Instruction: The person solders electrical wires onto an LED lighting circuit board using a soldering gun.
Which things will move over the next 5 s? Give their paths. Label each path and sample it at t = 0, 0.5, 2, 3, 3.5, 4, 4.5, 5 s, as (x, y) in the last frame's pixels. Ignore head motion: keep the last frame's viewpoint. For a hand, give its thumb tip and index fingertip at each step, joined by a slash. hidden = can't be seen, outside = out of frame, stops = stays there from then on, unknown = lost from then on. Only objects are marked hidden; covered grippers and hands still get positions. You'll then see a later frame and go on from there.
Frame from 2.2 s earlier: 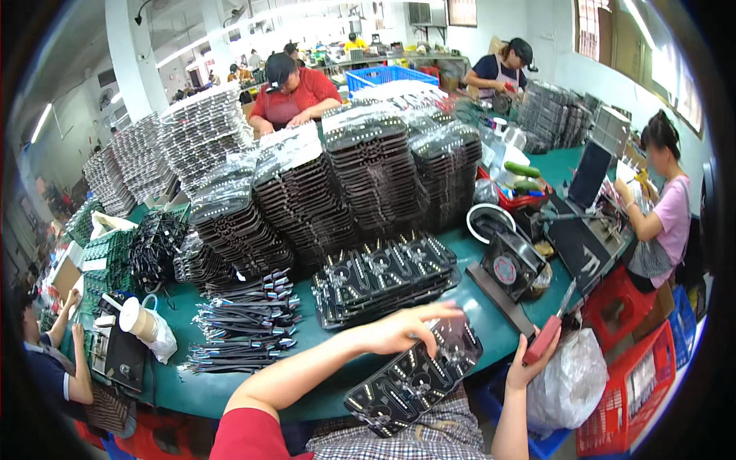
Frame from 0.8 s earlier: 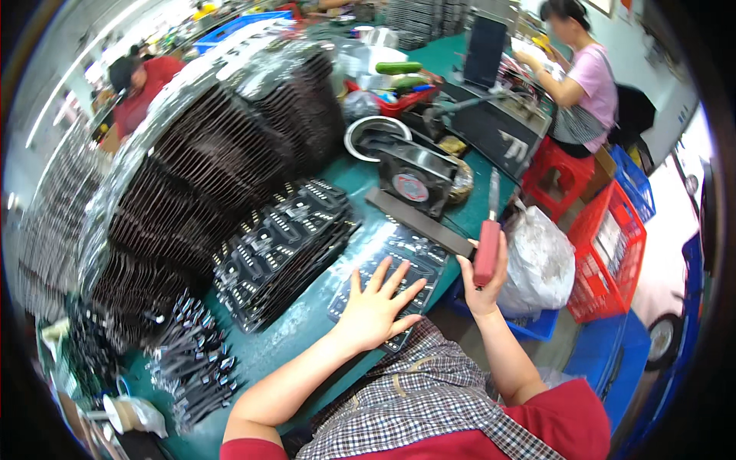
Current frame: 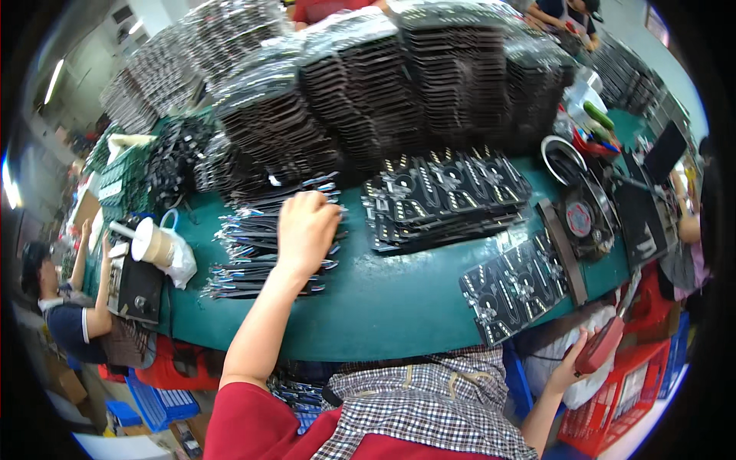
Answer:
red soldering gun: (601, 343) (616, 391) (532, 395) (566, 376) (561, 400) (538, 423) (530, 416) (530, 411)
black cable with coloured wire ends: hidden (431, 263) (394, 325) (395, 327) (437, 317) (422, 349) (419, 365) (420, 368)
left hand: (335, 219)/(335, 209) (432, 265)/(439, 253) (446, 325)/(466, 310) (449, 330)/(466, 306) (455, 323)/(459, 265) (456, 347)/(475, 322) (458, 356)/(479, 333) (459, 356)/(477, 334)
right hand: (587, 339)/(612, 334) (587, 394)/(605, 371) (496, 414)/(518, 378) (533, 392)/(542, 368) (533, 410)/(544, 387) (511, 431)/(529, 403) (496, 426)/(519, 393) (496, 425)/(517, 390)

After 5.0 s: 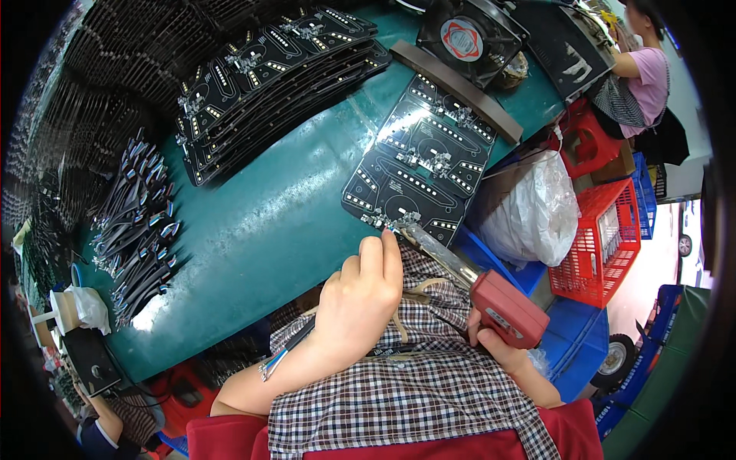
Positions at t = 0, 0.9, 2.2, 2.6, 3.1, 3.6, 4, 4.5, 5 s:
red soldering gun: (506, 307) (503, 310) (506, 316) (504, 315) (510, 316) (543, 291) (536, 287) (537, 282) (549, 274)
black cable with coloured wire ends: (327, 308) (326, 309) (330, 312) (332, 312) (333, 312) (356, 305) stops
black cable with coloured wire ends: hidden hidden hidden hidden hidden hidden (142, 292) (251, 250) (336, 214)
left hand: (374, 272)/(382, 235) (374, 272)/(383, 232) (383, 276)/(392, 239) (381, 276)/(394, 238) (381, 271)/(390, 236) (300, 288)/(280, 247) (165, 269)/(156, 258) (299, 224)/(303, 210) (404, 205)/(416, 183)
right hand: (469, 338)/(477, 283) (466, 339)/(474, 287) (468, 342)/(477, 292) (467, 342)/(476, 293) (469, 344)/(478, 298) (517, 309)/(516, 278) (512, 305)/(512, 275) (510, 305)/(512, 266) (521, 298)/(515, 259)

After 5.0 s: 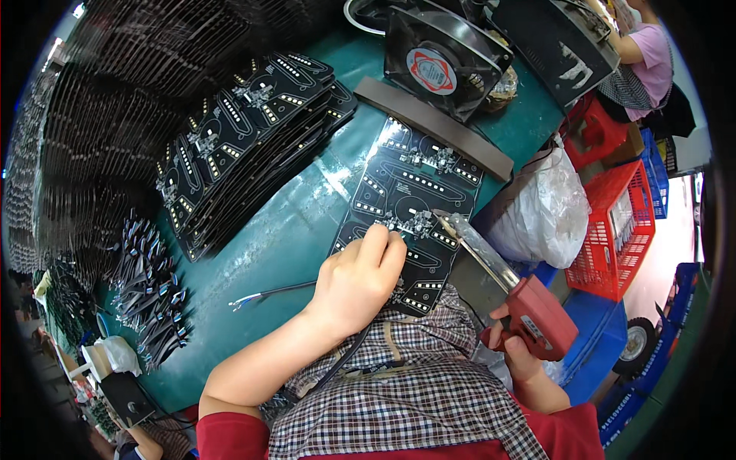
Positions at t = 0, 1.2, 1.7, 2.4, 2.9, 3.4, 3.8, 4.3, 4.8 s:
red soldering gun: (538, 316) (525, 313) (520, 314) (511, 317) (523, 310) (516, 314) (528, 309) (527, 313) (522, 316)
black cable with coloured wire ends: (316, 282) (328, 305) (328, 299) (327, 298) (329, 305) (336, 309) (336, 310) (340, 311) (344, 312)
right hand: (504, 344)/(506, 297) (488, 342)/(488, 303) (483, 342)/(484, 301) (474, 341)/(484, 298) (487, 340)/(489, 293) (479, 341)/(485, 296) (492, 340)/(494, 289) (491, 342)/(489, 303) (485, 344)/(489, 296)

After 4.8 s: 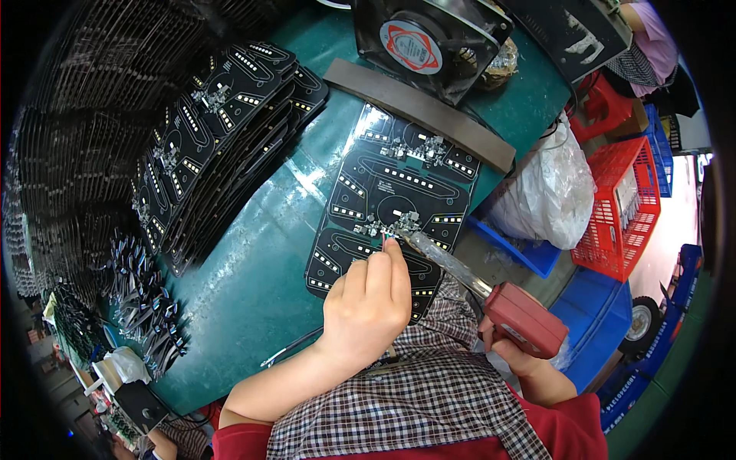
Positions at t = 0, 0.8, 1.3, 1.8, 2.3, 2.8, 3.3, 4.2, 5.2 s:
red soldering gun: (523, 319) (518, 320) (519, 320) (513, 321) (546, 312) (523, 309) (517, 311) (556, 290) (555, 293)
black cable with coloured wire ends: (330, 322) (334, 321) (333, 322) (334, 321) (357, 310) (339, 314) (343, 317) (367, 310) (367, 310)
left hand: (382, 270)/(387, 242) (386, 258)/(388, 242) (386, 275)/(392, 244) (386, 274)/(396, 240) (410, 271)/(410, 235) (389, 272)/(396, 241) (391, 267)/(394, 245) (299, 287)/(286, 260) (334, 225)/(327, 199)
right hand: (482, 348)/(489, 295) (474, 348)/(488, 300) (478, 348)/(486, 305) (477, 347)/(491, 302) (515, 344)/(511, 296) (483, 339)/(491, 288) (481, 336)/(491, 285) (533, 306)/(531, 276) (520, 322)/(525, 269)

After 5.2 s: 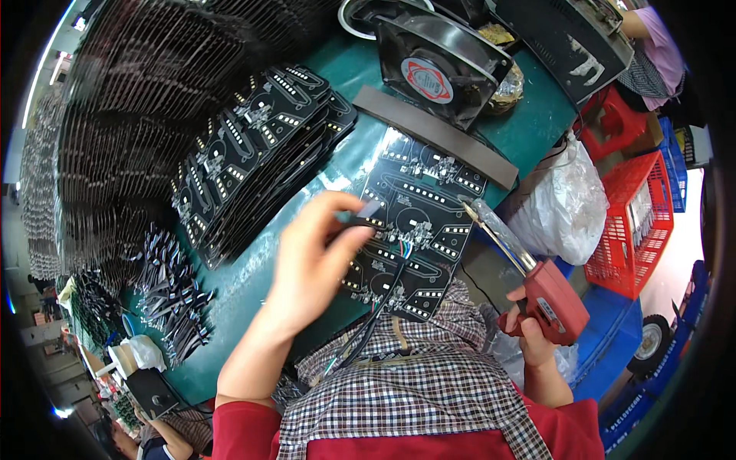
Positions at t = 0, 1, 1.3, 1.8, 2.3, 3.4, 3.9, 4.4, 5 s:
red soldering gun: (553, 300) (556, 268) (552, 270) (548, 270) (546, 269) (543, 274) stops
black cable with coloured wire ends: (342, 228) (374, 259) (374, 260) (374, 261) (376, 261) (374, 259) (375, 262) stops
left hand: (357, 231)/(352, 209) (411, 224)/(420, 185) (409, 231)/(423, 186) (412, 227)/(420, 186) (412, 228)/(419, 187) (411, 232)/(424, 186) (414, 229)/(422, 188) stops
right hand: (520, 326)/(527, 278) (519, 297)/(525, 244) (514, 299)/(519, 249) (510, 301)/(514, 251) (511, 299)/(519, 248) (506, 305)/(514, 255) stops

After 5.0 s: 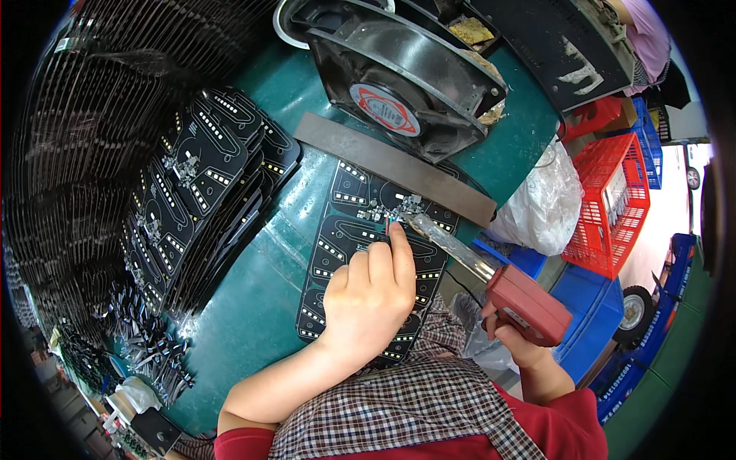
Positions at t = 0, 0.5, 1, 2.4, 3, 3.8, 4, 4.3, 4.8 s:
red soldering gun: (527, 304) (526, 305) (530, 307) (559, 332) (524, 230) (521, 228) (524, 227) (522, 225) (572, 309)
black cable with coloured wire ends: (346, 312) (348, 312) (351, 313) (360, 310) (339, 308) (328, 305) (329, 304) (327, 304) (356, 291)
left hand: (384, 265)/(389, 226) (386, 267)/(394, 227) (387, 266)/(394, 226) (342, 269)/(336, 233) (334, 324)/(325, 286) (321, 312)/(319, 280) (322, 310)/(322, 279) (322, 310)/(323, 279) (371, 319)/(366, 298)
right hand: (488, 334)/(496, 278) (488, 337)/(495, 282) (487, 335)/(495, 283) (509, 354)/(525, 302) (481, 216)/(559, 218) (480, 213)/(551, 212) (483, 211)/(554, 208) (482, 212)/(553, 209) (523, 306)/(550, 265)

